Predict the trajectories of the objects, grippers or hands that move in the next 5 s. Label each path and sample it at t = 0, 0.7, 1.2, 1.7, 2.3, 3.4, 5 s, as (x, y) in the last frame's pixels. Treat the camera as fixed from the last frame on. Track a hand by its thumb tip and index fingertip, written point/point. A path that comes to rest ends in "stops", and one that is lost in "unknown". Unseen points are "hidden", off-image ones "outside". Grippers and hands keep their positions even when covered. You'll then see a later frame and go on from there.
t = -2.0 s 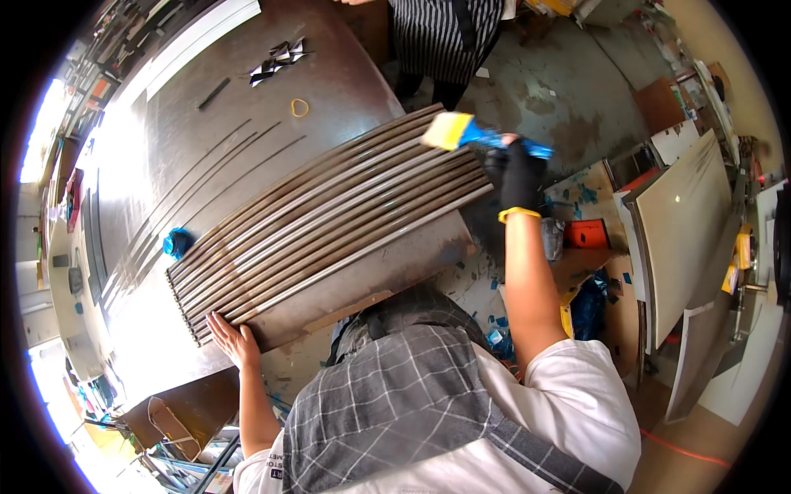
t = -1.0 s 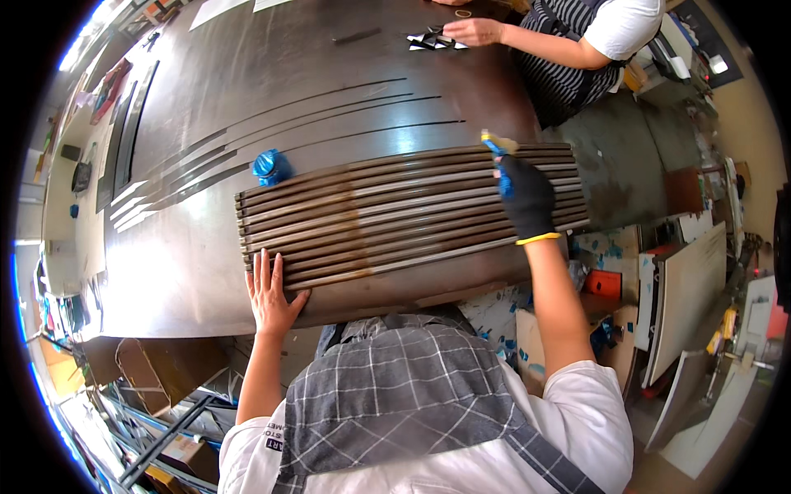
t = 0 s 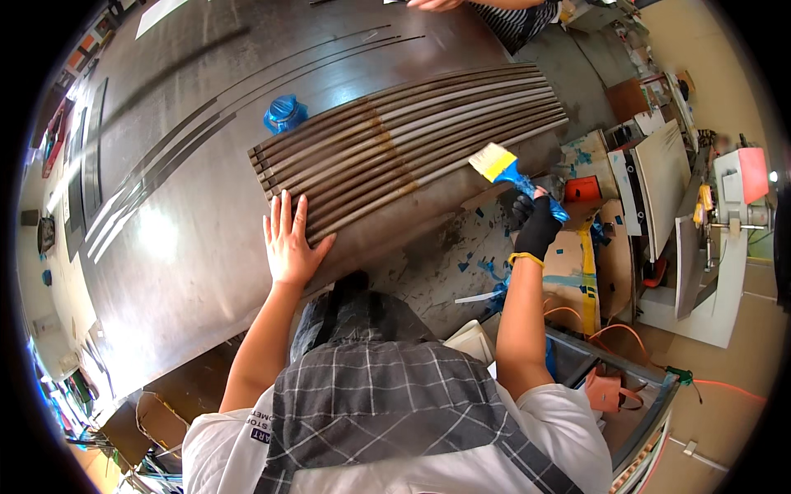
blue-handled brush with yellow bristles: (510, 175) (333, 206) (40, 280) (42, 227) stops
stack of long black sheets: (75, 179) (75, 179) (75, 179) (75, 179) (82, 187) (48, 260) (162, 328)
white paper label with red writing: hidden hidden (58, 197) (58, 197) (58, 197) (38, 233) (139, 318)
left hand: (329, 235)/(302, 195) (234, 273)/(207, 245) (111, 332)/(114, 341) (113, 342)/(112, 348) (72, 259)/(74, 253) (41, 320)/(37, 296) (155, 286)/(153, 277)
right hand: (536, 191)/(532, 187) (366, 212)/(372, 193) (44, 273)/(43, 270) (49, 221)/(43, 222) (91, 213)/(98, 200) (61, 190)/(57, 204) (165, 284)/(173, 281)

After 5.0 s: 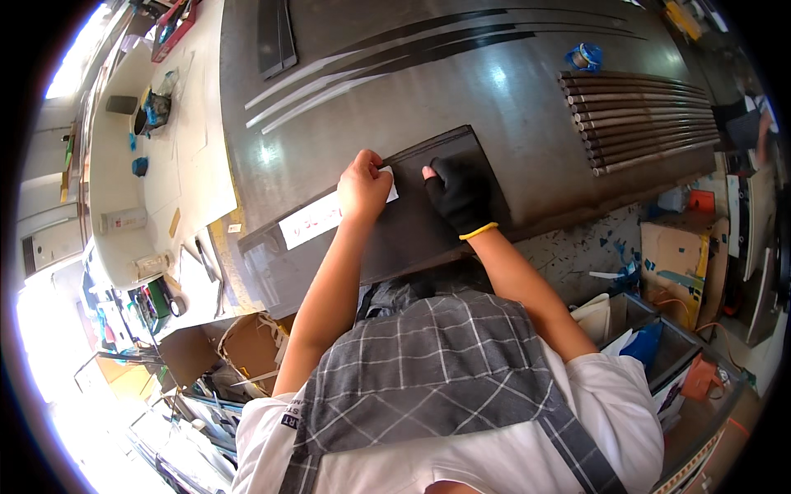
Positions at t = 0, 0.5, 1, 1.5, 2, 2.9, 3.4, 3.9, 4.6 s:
stack of long black sheets: (377, 228) (377, 229) (372, 232) (359, 231) (370, 225) (394, 248) (572, 245) (642, 215) (660, 193)
white paper label with red writing: (326, 214) (318, 217) (326, 221) (275, 345) (247, 396) hidden hidden hidden hidden
left hand: (382, 174)/(378, 165) (382, 171)/(382, 165) (357, 259)/(356, 249) (276, 383)/(277, 384) (245, 361)/(233, 366) (263, 307)/(261, 302) (404, 281)/(401, 273) (532, 262)/(531, 257) (581, 249)/(577, 244)
right hand: (427, 169)/(436, 169) (484, 162)/(460, 166) (476, 161)/(456, 167) (485, 155)/(466, 160) (501, 167)/(506, 174) (511, 212)/(518, 218) (642, 243)/(639, 245) (687, 211)/(683, 208) (694, 188)/(691, 189)

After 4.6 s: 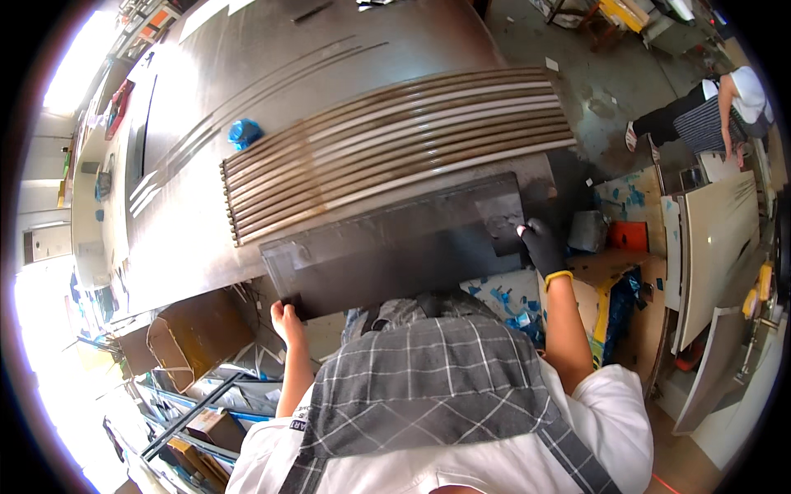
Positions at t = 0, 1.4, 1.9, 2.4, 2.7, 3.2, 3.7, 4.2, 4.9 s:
stack of long black sheets: (395, 247) (425, 240) (403, 242) (421, 237) (422, 236) (421, 236) (420, 236) (416, 238) (406, 223)
left hand: (289, 305)/(287, 300) (371, 251)/(363, 234) (371, 250)/(363, 235) (369, 244)/(363, 229) (368, 245)/(362, 227) unknown
right hand: (520, 229)/(522, 230) (525, 179)/(521, 185) (520, 179)/(521, 188) (530, 179)/(525, 184) (528, 180)/(524, 184) (529, 177)/(525, 181) (525, 182)/(527, 191) (523, 190)/(527, 185) (538, 224)/(532, 216)

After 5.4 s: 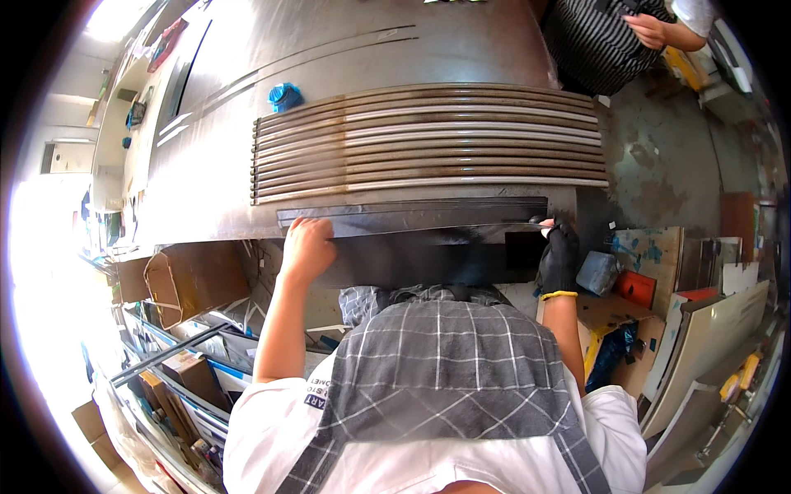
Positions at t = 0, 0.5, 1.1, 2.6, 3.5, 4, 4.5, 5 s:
long sheet with black and white sides: (426, 253) (449, 122) (455, 67) (468, 68) (463, 73) (470, 69) stops
long sheet with black and white sides: hidden hidden hidden hidden hidden hidden (440, 231) (419, 245)
left hand: (323, 243)/(325, 237) (288, 128)/(290, 115) (370, 73)/(366, 74) (354, 78)/(352, 83) (345, 100)/(340, 104) (416, 101)/(412, 90) (374, 230)/(373, 217) (384, 251)/(381, 225)
right hand: (546, 230)/(543, 227) (602, 143)/(600, 136) (580, 92)/(577, 87) (597, 109)/(600, 114) (593, 107)/(598, 113) (500, 109)/(516, 83) (554, 218)/(561, 210) (547, 242)/(549, 234)

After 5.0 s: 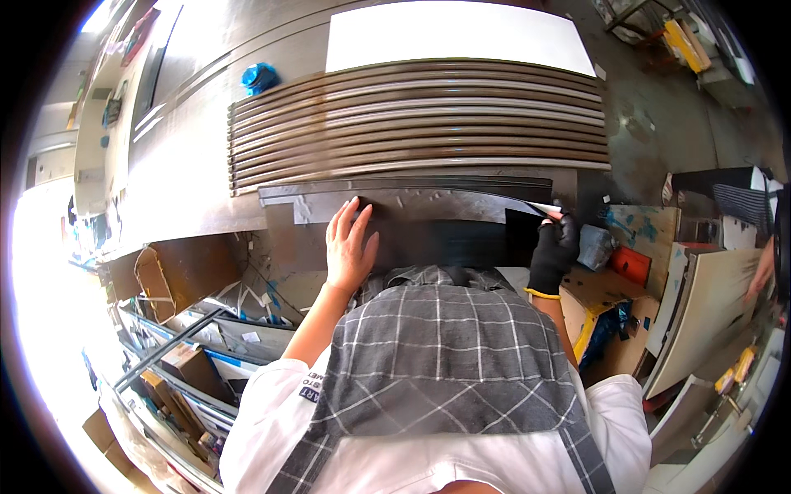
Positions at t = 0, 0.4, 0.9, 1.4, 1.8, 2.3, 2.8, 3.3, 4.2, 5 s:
long sheet with black and white sides: (410, 230) (427, 241) (422, 246) (460, 103) (471, 20) (464, 39) (457, 42) (456, 44) (473, 40) (466, 37)
left hand: (374, 236)/(369, 210) (313, 221)/(316, 196) (307, 223)/(309, 208) (239, 126)/(242, 114) (349, 42)/(334, 47) (362, 56)/(349, 50) (333, 66)/(329, 68) (327, 84)/(318, 90) (398, 83)/(394, 68) (471, 196)/(493, 149)
right hand: (546, 225)/(548, 217) (550, 255)/(552, 250) (553, 244)/(554, 235) (637, 138)/(633, 134) (612, 65)/(609, 65) (596, 88)/(599, 92) (595, 89)/(598, 95) (594, 90)/(597, 101) (540, 87)/(564, 69) (494, 151)/(496, 133)

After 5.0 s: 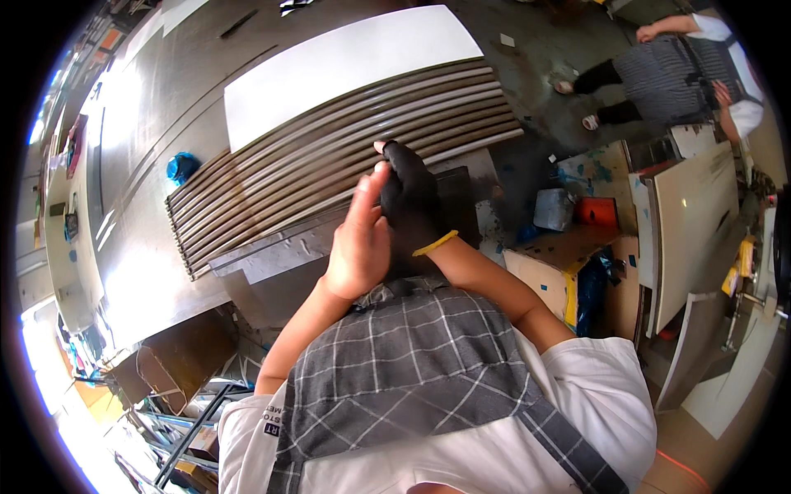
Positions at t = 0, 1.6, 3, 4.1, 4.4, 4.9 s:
long sheet with black and white sides: hidden (361, 259) (352, 63) (342, 74) stops
left hand: (376, 220)/(368, 174) (295, 260)/(294, 237) (264, 116)/(249, 119) (238, 155)/(241, 160) (244, 156)/(241, 163) (246, 153)/(239, 153)
right hand: (384, 170)/(382, 152) (485, 223)/(482, 215) (494, 59)/(494, 62) (496, 68)/(503, 72) (498, 66)/(507, 72) (499, 62)/(504, 60)

